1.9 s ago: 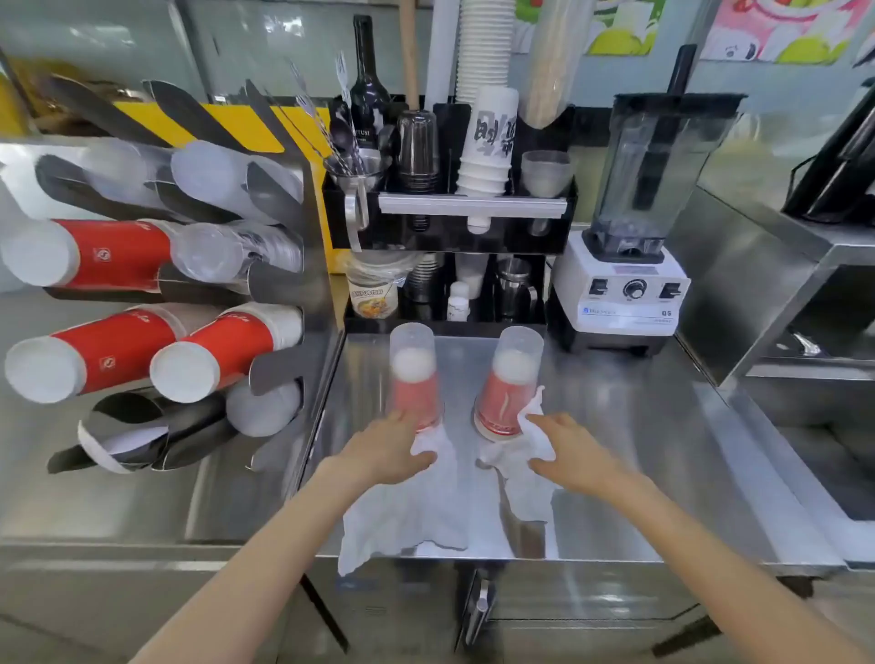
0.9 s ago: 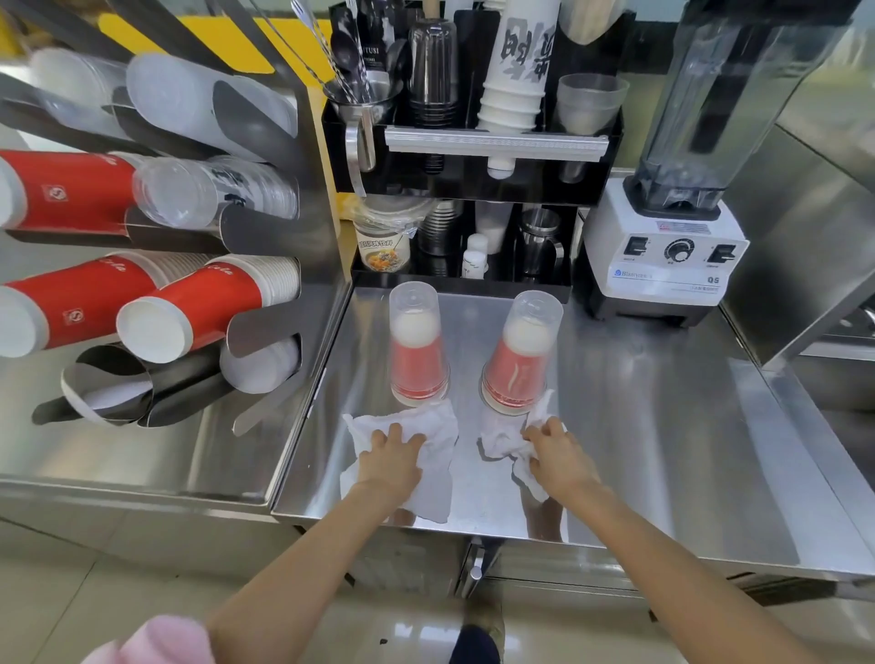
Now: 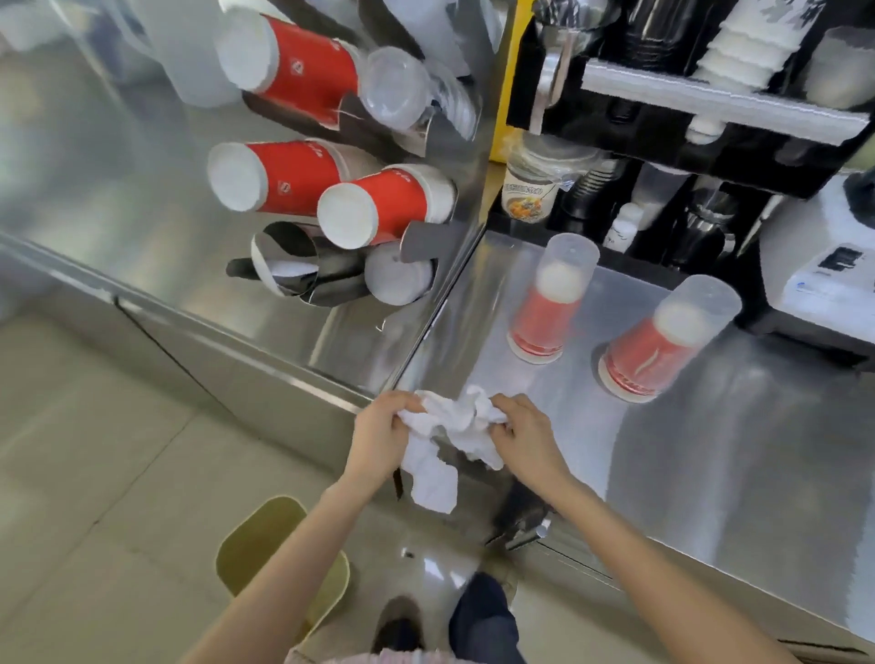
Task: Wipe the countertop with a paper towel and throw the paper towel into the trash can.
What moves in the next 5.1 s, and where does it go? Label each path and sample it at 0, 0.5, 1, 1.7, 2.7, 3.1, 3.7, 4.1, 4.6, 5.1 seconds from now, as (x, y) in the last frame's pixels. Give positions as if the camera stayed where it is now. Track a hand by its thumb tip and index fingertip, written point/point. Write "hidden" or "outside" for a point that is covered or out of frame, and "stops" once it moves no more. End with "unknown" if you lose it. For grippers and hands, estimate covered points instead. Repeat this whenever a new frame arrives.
white paper towel: (429, 445) (324, 482) (267, 561) (207, 635) (284, 588) (293, 593) stops
white paper towel: (476, 424) (364, 421) (318, 491) (269, 554) (310, 556) (319, 567) stops
left hand: (389, 421)/(413, 413) (281, 459)/(303, 459) (232, 592)/(225, 548) (160, 658)/(157, 632) (249, 598)/(255, 588) (285, 595)/(276, 584) (284, 601)/(258, 590) (230, 607)/(178, 601) (140, 638)/(40, 638) (77, 563)/outside
right hand: (493, 415)/(479, 408) (357, 427)/(352, 417) (311, 484)/(291, 457) (242, 551)/(243, 544) (282, 555)/(278, 555) (301, 569)/(292, 559) (291, 581)/(280, 561) (253, 587)/(233, 553) (181, 590)/(148, 528) (140, 529)/(104, 439)

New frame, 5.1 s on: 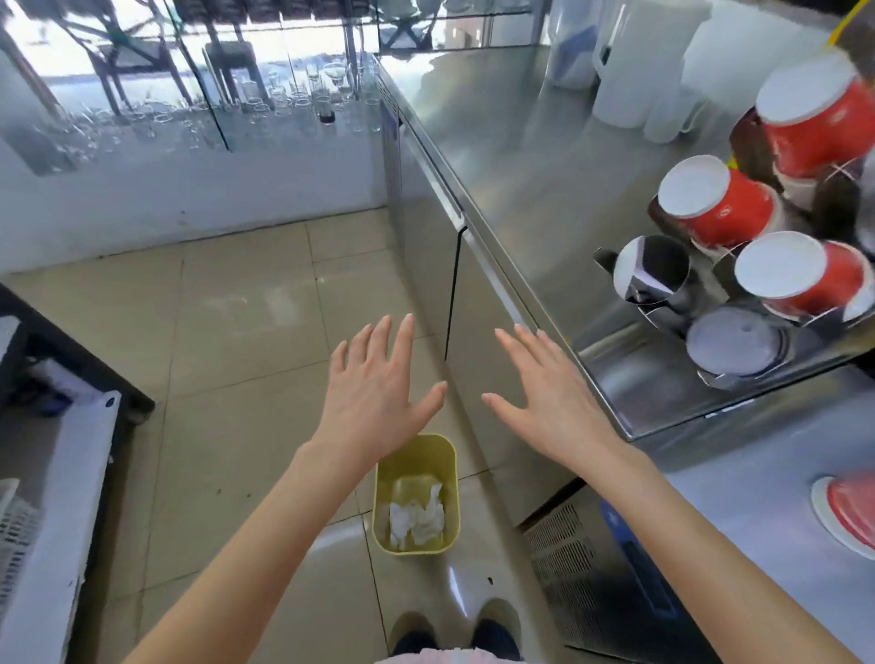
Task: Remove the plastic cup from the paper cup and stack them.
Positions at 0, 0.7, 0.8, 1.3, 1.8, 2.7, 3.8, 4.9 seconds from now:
tall frosted plastic cup: (853, 509) (853, 509) (853, 509) (853, 509) (853, 509) outside outside outside
left hand: (446, 373)/(408, 300) (681, 393)/(652, 297) (752, 411)/(718, 306) outside outside outside outside outside
right hand: (479, 383)/(496, 313) (723, 419)/(777, 351) (799, 443)/(864, 375) outside outside outside outside outside

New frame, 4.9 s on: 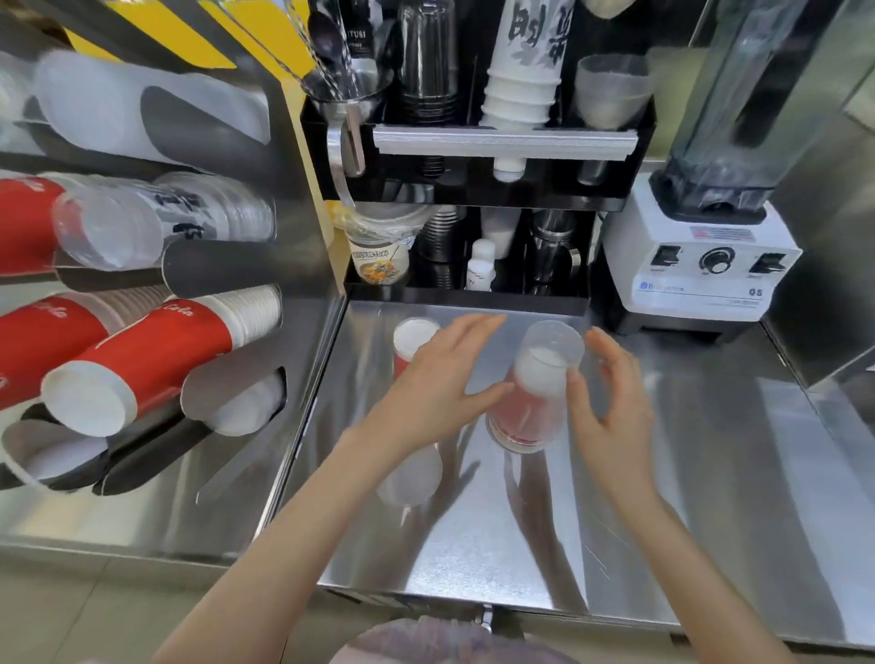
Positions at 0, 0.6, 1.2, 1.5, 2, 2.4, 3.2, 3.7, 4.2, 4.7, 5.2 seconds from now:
tall frosted plastic cup: (537, 383) (538, 379) (539, 322) (470, 317) (378, 384) (353, 426) stops
clear plastic cup: (413, 349) (413, 349) (413, 349) (413, 349) (413, 349) (413, 349) (413, 349) (416, 361) (400, 321) (394, 315) (366, 297)
red paper cup: (413, 350) (413, 350) (413, 350) (413, 350) (413, 350) (413, 350) (413, 350) (414, 359) (395, 314) (393, 315) (395, 353)
left hand: (517, 381)/(507, 308) (550, 373)/(533, 319) (547, 320)/(531, 263) (486, 317)/(462, 250) (389, 389)/(362, 338) (362, 428)/(335, 386) (411, 344)/(387, 279) (428, 356)/(420, 304) (405, 311)/(396, 259) (395, 308)/(390, 252) (372, 291)/(353, 232)
right hand: (566, 370)/(584, 330) (542, 389)/(563, 345) (536, 340)/(561, 280) (470, 340)/(491, 271) (386, 408)/(391, 349) (361, 440)/(366, 388) (426, 374)/(449, 319) (423, 372)/(430, 318) (442, 373)/(432, 373) (436, 365)/(422, 368) (441, 385)/(431, 389)

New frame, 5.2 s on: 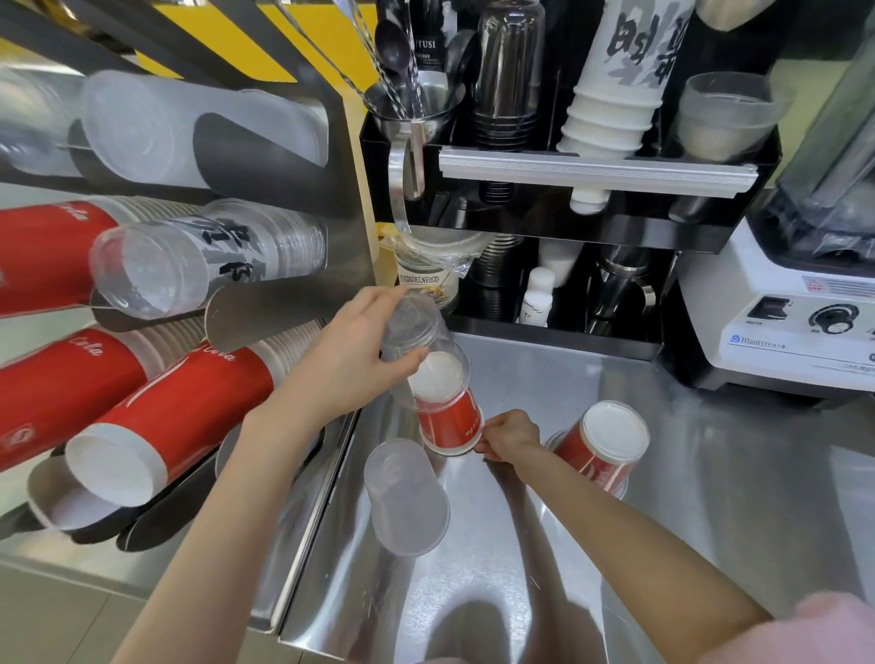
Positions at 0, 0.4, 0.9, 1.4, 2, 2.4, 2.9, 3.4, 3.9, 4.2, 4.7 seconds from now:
clear plastic cup: (422, 349) (429, 353) (479, 350) (519, 462) (552, 551) stops
clear plastic cup: (602, 448) (602, 448) (602, 448) (602, 448) (602, 448) (602, 448) (602, 448) (591, 451) (591, 445) (597, 428) (628, 412)
left hand: (430, 344)/(411, 273) (438, 347)/(419, 277) (498, 350)/(475, 257) (567, 503)/(535, 399) (579, 579)/(561, 491) (586, 583)/(569, 495) (568, 489)/(546, 429) (574, 496)/(552, 436) (578, 493)/(550, 422) (585, 471)/(562, 410) (599, 472)/(572, 383)
right hand: (488, 433)/(477, 435) (498, 422)/(484, 430) (475, 375)/(504, 299) (524, 504)/(538, 445) (558, 593)/(570, 521) (568, 595)/(578, 524) (647, 490)/(663, 436) (588, 460)/(614, 400) (589, 453)/(607, 398) (597, 433)/(624, 368) (636, 444)/(680, 340)

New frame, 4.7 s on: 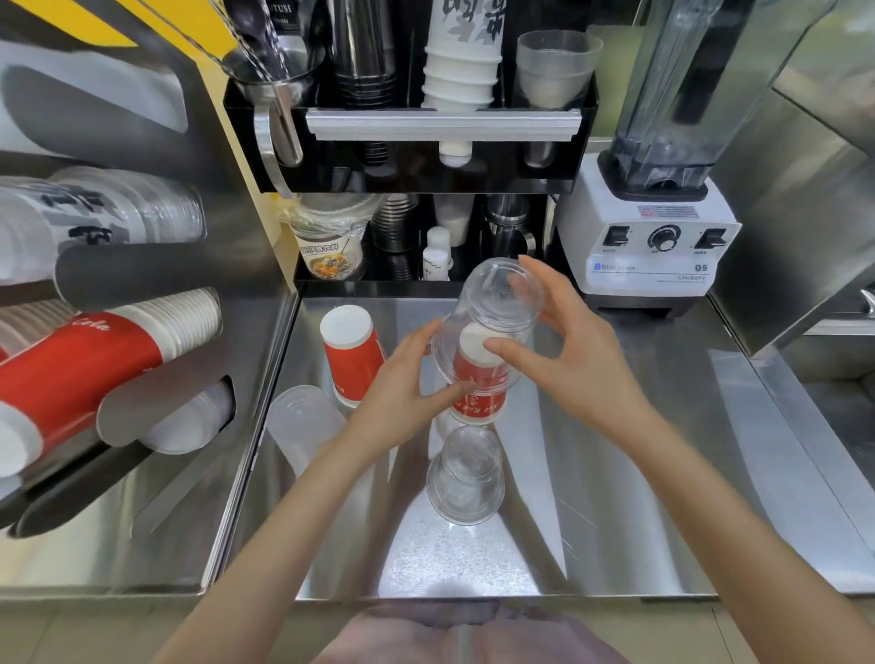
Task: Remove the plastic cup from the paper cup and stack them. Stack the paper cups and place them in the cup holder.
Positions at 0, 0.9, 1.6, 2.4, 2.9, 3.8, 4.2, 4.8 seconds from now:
clear plastic cup: (488, 323) (462, 442) (459, 454) stops
red paper cup: (480, 375) (480, 375) (480, 375) (480, 375) (481, 364) (332, 251) (305, 268) (340, 331)
left hand: (474, 381)/(448, 311) (455, 489)/(428, 429) (458, 496)/(436, 436) (485, 358)/(465, 301) (486, 366)/(477, 318) (354, 249)/(336, 179) (329, 268)/(315, 208) (355, 336)/(347, 297)
right hand: (482, 340)/(511, 251) (452, 461)/(467, 385) (450, 473)/(466, 397) (496, 388)/(509, 337) (489, 386)/(493, 338) (368, 279)/(367, 217) (345, 295)/(344, 242) (363, 355)/(367, 313)

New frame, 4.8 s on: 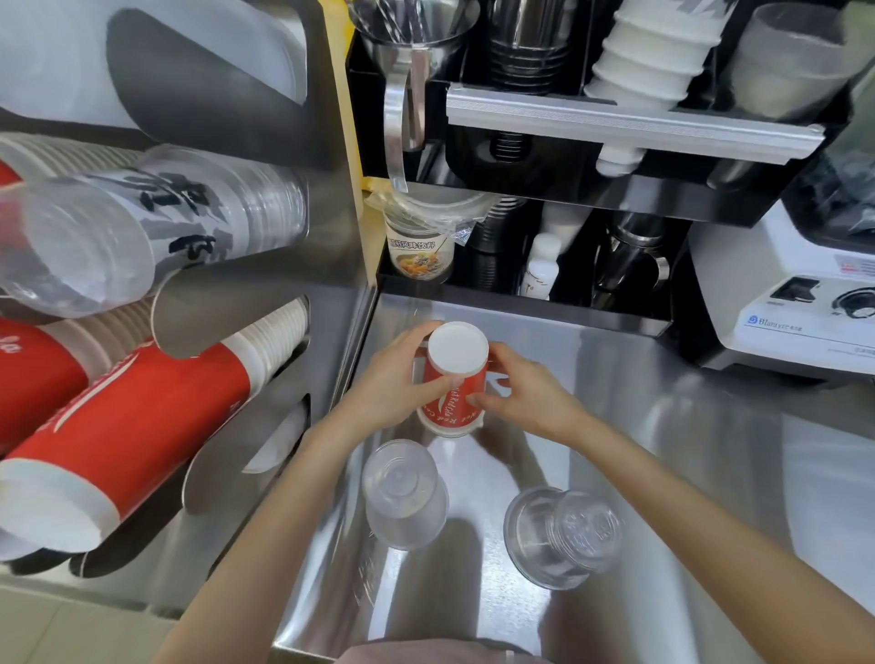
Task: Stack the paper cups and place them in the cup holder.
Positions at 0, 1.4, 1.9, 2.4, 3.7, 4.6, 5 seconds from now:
red paper cup: (453, 393) (481, 350) (545, 389) (404, 618) outside outside hidden
red paper cup: (454, 376) (484, 337) (571, 390) hidden hidden outside outside
left hand: (462, 375)/(454, 322) (481, 389)/(453, 324) (525, 428)/(456, 322) (416, 526)/(319, 384) (47, 569)/outside (78, 541)/outside (62, 566)/outside
right hand: (464, 394)/(470, 339) (476, 370)/(496, 288) (528, 409)/(534, 288) (406, 544)/(420, 315) outside (106, 521)/(41, 421) (93, 540)/(22, 439)

